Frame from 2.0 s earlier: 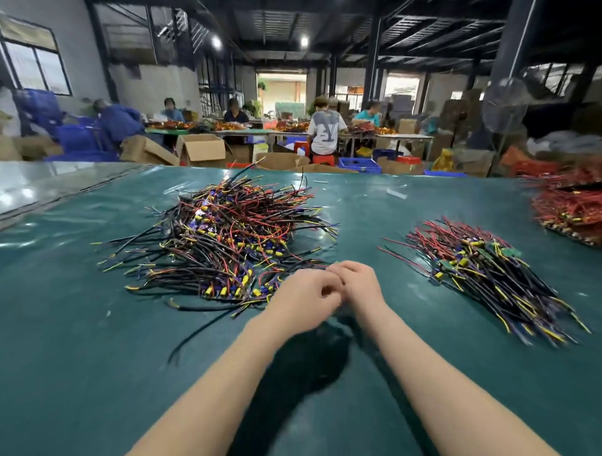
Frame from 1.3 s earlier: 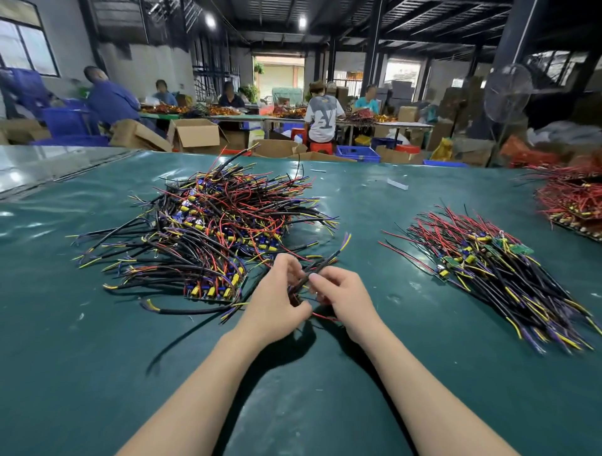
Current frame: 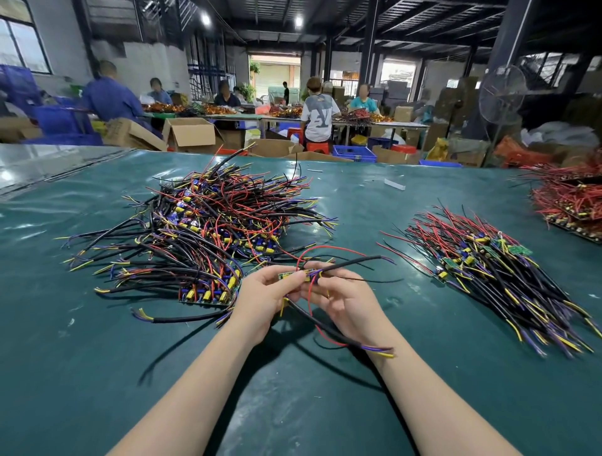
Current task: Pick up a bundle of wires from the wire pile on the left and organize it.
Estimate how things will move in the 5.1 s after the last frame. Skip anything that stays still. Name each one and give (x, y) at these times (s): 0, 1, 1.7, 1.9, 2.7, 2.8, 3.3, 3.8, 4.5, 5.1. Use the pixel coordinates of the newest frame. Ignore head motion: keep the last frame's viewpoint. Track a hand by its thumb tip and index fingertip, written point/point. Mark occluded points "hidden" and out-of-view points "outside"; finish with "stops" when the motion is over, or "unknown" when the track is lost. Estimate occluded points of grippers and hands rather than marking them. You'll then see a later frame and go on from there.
small circuit board with black cable and red and black wires: (313, 275) (337, 262) (327, 288) (304, 318) (322, 295) (322, 295) (309, 301) (312, 297) (316, 292) (310, 304)
small circuit board with black cable and red and black wires: (287, 279) (292, 279) (274, 274) stops
left hand: (302, 274)/(302, 272) (296, 265)/(296, 269) (307, 259)/(322, 266) (323, 288)/(316, 287) (311, 313)/(322, 287) (310, 313)/(320, 289) (312, 284)/(314, 300) (311, 278)/(320, 293) (312, 296)/(314, 300) (314, 290)/(317, 299)
right hand: (314, 286)/(302, 269) (340, 266)/(326, 261) (328, 282)/(315, 278) (314, 307)/(292, 283) (315, 279)/(315, 284) (315, 279)/(315, 284) (304, 294)/(307, 287) (309, 289)/(314, 286) (316, 279)/(315, 276) (321, 271)/(322, 262)

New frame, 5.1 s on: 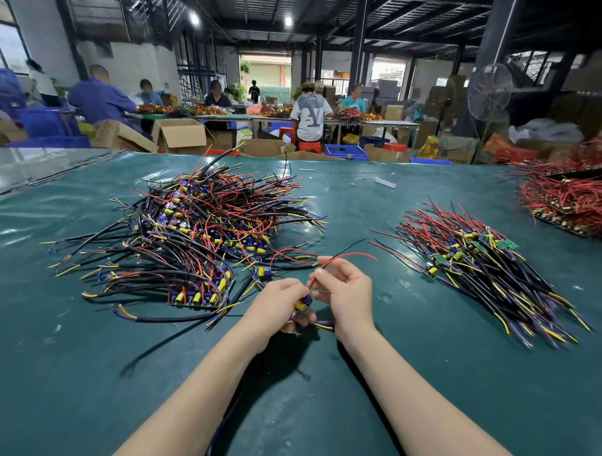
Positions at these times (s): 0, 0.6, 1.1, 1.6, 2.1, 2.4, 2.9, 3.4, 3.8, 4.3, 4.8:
small circuit board with black cable and red and black wires: (303, 304) (300, 312) (300, 317) (300, 322) (302, 321) (295, 308) (308, 291) (310, 296) (306, 305) (305, 312) (302, 319)
left hand: (307, 290)/(309, 299) (304, 302)/(300, 300) (315, 297)/(324, 306) (318, 309)/(320, 319) (314, 308)/(324, 311) (305, 292)/(311, 294) (307, 302)/(304, 287) (309, 307)/(304, 287) (310, 314)/(318, 303) (310, 304)/(309, 307) (314, 307)/(319, 308)
right hand: (314, 271)/(313, 262) (325, 270)/(327, 268) (339, 262)/(338, 263) (354, 256)/(357, 258) (370, 254)/(360, 260) (313, 269)/(310, 276) (311, 272)/(312, 274) (311, 274)/(309, 277) (326, 267)/(330, 268) (344, 258)/(347, 256) (363, 256)/(367, 259)

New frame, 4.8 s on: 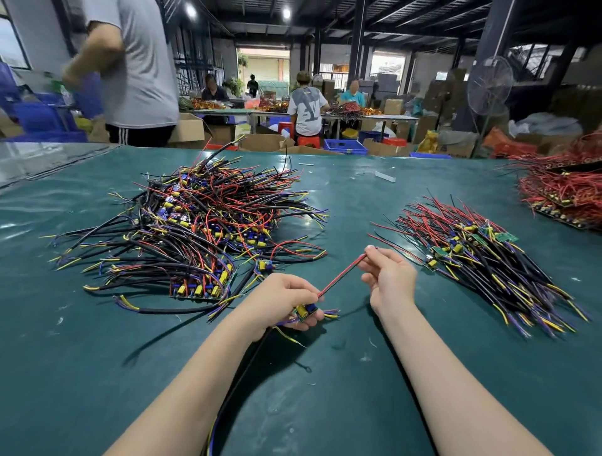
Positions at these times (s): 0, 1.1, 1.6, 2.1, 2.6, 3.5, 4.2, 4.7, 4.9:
small circuit board with black cable and red and black wires: (305, 309) (278, 252) (275, 251) (275, 270) (282, 281) (280, 265) (280, 262) (253, 247) (229, 250)
left hand: (317, 297)/(322, 298) (280, 243)/(271, 247) (272, 237)/(280, 237) (286, 255)/(284, 253) (294, 274)/(297, 272) (291, 261)/(263, 246) (287, 267)/(277, 256) (258, 249)/(240, 243) (232, 246)/(228, 241)
right hand: (365, 247)/(369, 249) (301, 275)/(300, 272) (301, 262)/(312, 267) (293, 282)/(307, 282) (292, 275)/(290, 292) (296, 269)/(294, 282) (293, 273)/(290, 287) (277, 284)/(266, 290) (274, 295)/(271, 308)

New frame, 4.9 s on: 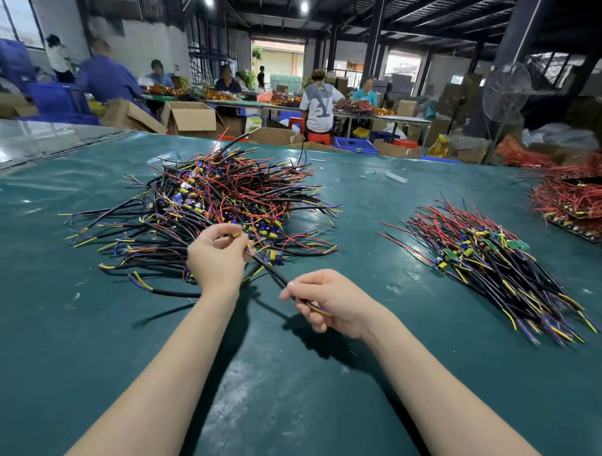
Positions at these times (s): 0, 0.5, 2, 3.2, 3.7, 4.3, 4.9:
small circuit board with black cable and red and black wires: (241, 239) (229, 233) (228, 236) (332, 251) (333, 252) (350, 248) (393, 239)
left hand: (243, 235)/(240, 230) (242, 236)/(234, 225) (241, 241)/(238, 237) (319, 261)/(321, 262) (320, 263)/(323, 275) (315, 267)/(323, 276) (299, 255)/(301, 274)
right hand: (283, 285)/(280, 298) (286, 286)/(289, 299) (233, 335)/(254, 349) (318, 254)/(318, 245) (322, 251)/(322, 251) (339, 249)/(343, 241) (384, 234)/(392, 232)

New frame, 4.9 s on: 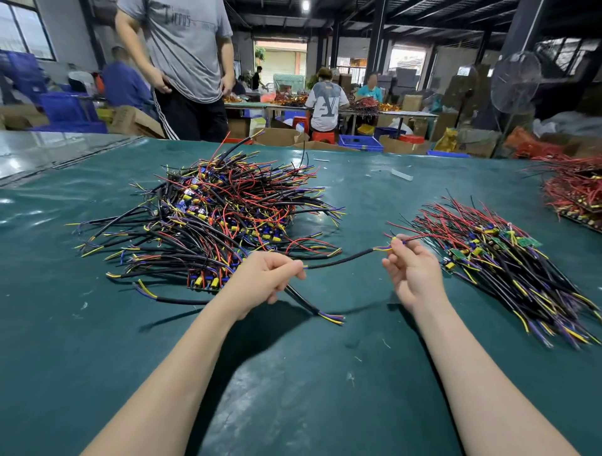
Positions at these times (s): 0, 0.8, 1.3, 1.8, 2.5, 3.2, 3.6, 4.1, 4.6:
small circuit board with black cable and red and black wires: (397, 244) (363, 252) (329, 262) (325, 269) (327, 275) (329, 292) (332, 295) (316, 273) (321, 281)
left hand: (302, 262)/(304, 282) (309, 254)/(307, 245) (311, 274)/(320, 279) (316, 283)/(317, 280) (314, 284)/(315, 282) (312, 303)/(329, 301) (322, 314)/(344, 296) (304, 286)/(319, 271) (310, 292)/(326, 277)
right hand: (388, 240)/(396, 238) (350, 251)/(354, 246) (334, 259)/(336, 252) (324, 257)/(327, 255) (331, 256)/(330, 258) (375, 250)/(378, 253) (369, 249)/(370, 252) (334, 250)/(326, 261) (327, 266)/(324, 265)

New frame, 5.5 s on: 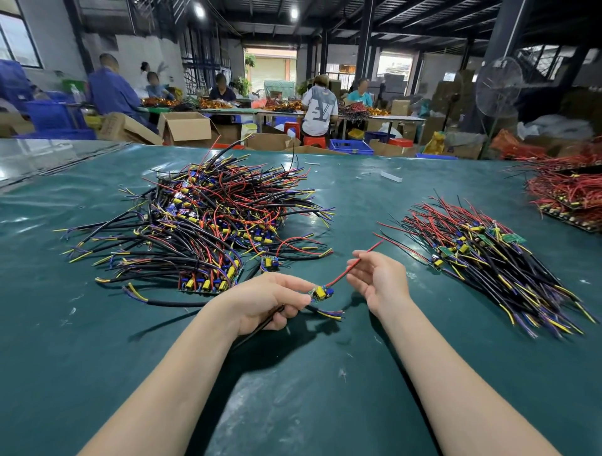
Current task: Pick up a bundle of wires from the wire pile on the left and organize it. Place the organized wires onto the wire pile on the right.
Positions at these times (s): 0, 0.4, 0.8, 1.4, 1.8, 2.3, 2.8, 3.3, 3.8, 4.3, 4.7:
small circuit board with black cable and red and black wires: (322, 292) (326, 299) (314, 256) (248, 232) (214, 231) (206, 234) (213, 234) (253, 234) (325, 230) (460, 238) hidden
left hand: (309, 303)/(322, 293) (312, 311)/(314, 311) (309, 277)/(313, 279) (259, 237)/(256, 244) (229, 234)/(224, 241) (220, 235)/(210, 244) (226, 235)/(217, 243) (270, 239)/(266, 241) (311, 281)/(300, 258) (319, 294)/(326, 279) (323, 288)/(325, 286)
right hand: (357, 255)/(354, 253) (379, 251)/(377, 252) (399, 232)/(381, 235) (272, 281)/(278, 297) (270, 287)/(280, 309) (260, 289)/(283, 310) (255, 313)/(268, 333) (316, 255)/(317, 260) (343, 248)/(340, 248) (481, 249)/(481, 243) (327, 258)/(324, 269)

